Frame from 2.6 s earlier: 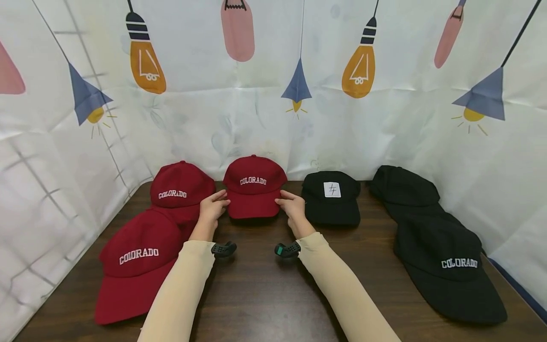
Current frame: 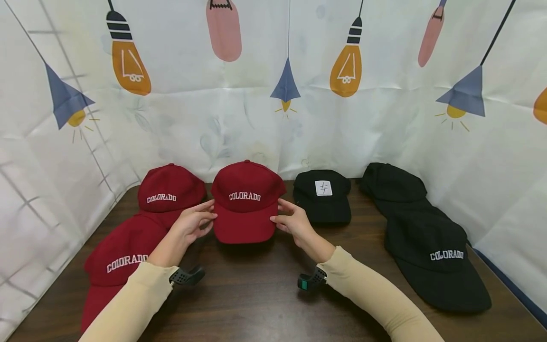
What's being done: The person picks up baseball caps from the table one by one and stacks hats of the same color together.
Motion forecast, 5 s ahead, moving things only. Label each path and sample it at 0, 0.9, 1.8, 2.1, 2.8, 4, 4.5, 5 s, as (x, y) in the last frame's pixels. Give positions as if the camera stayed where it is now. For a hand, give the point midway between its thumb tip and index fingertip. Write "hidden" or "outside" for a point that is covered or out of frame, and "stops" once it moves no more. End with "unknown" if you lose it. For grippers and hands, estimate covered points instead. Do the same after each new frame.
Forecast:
red Colorado baseball cap: (246, 201) (245, 211) (246, 227) (246, 232) (244, 242) (243, 252) stops
left hand: (204, 209) (203, 217) (204, 232) (205, 239) (202, 247) (199, 253) stops
right hand: (265, 209) (266, 218) (270, 233) (272, 237) (271, 247) (271, 256) (274, 255) (271, 251)

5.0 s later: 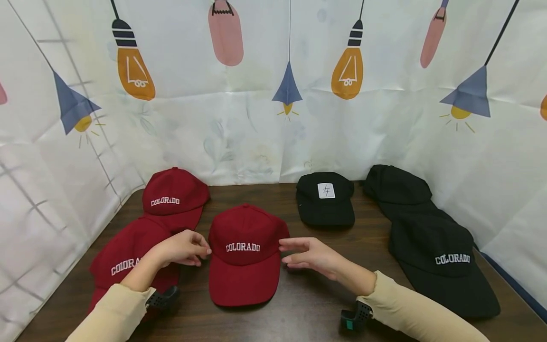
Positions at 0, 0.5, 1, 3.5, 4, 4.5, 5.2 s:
red Colorado baseball cap: (126, 267) (126, 267) (126, 267) (126, 267) (136, 274) (135, 273) (146, 255)
left hand: (198, 256) (188, 241) (144, 227) unknown
right hand: (273, 253) (255, 255) (223, 260) (163, 260) (163, 261) (161, 256) (170, 238)

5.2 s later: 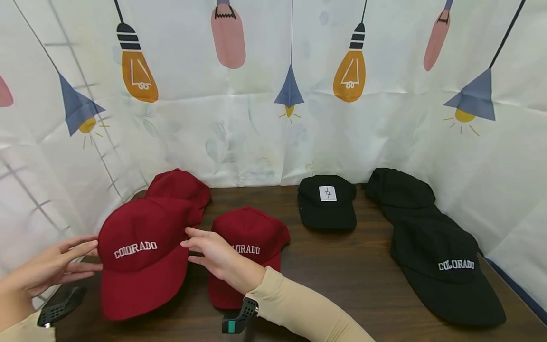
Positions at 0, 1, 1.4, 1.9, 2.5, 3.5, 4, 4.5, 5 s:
red Colorado baseball cap: (143, 256) (171, 218) (182, 210) (196, 202) (213, 196) (232, 188) (238, 187) (239, 194) (241, 192)
left hand: (92, 241) (108, 213) (123, 210) (137, 201) (153, 197) (177, 187) (186, 190) (187, 197) (190, 198)
right hand: (171, 239) (204, 204) (214, 201) (227, 196) (242, 193) (261, 193) (266, 194) (265, 200) (267, 201)

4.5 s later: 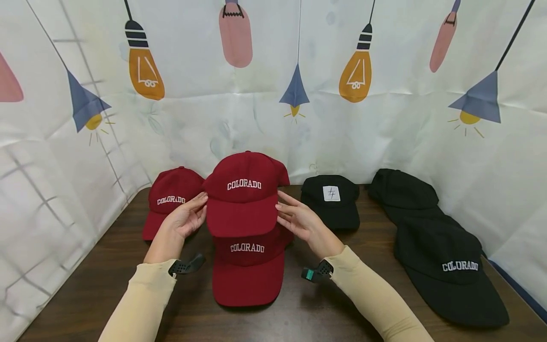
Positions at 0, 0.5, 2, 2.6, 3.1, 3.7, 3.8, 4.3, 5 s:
red Colorado baseball cap: (244, 193) (247, 191) (250, 208) (250, 217) (251, 221) (251, 231) (251, 233) (250, 237) (248, 244)
left hand: (193, 195) (196, 196) (202, 218) (202, 221) (203, 224) (204, 230) (204, 231) (205, 240) (205, 250)
right hand: (270, 199) (272, 200) (275, 225) (275, 234) (275, 238) (274, 250) stops

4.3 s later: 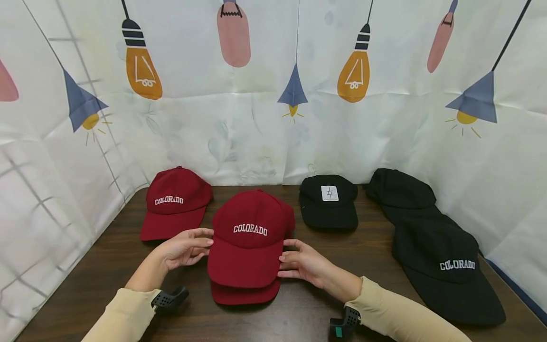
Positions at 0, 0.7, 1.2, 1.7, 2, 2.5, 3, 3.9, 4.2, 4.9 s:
red Colorado baseball cap: (249, 237) (247, 245) stops
left hand: (203, 240) (204, 250) (204, 248) (205, 249) (205, 250) (205, 252) (205, 251) (185, 209) (165, 206) (145, 205)
right hand: (272, 253) (272, 254) (272, 250) (272, 254) (272, 255) (272, 256) (274, 257) (243, 249) (211, 253) (175, 234)

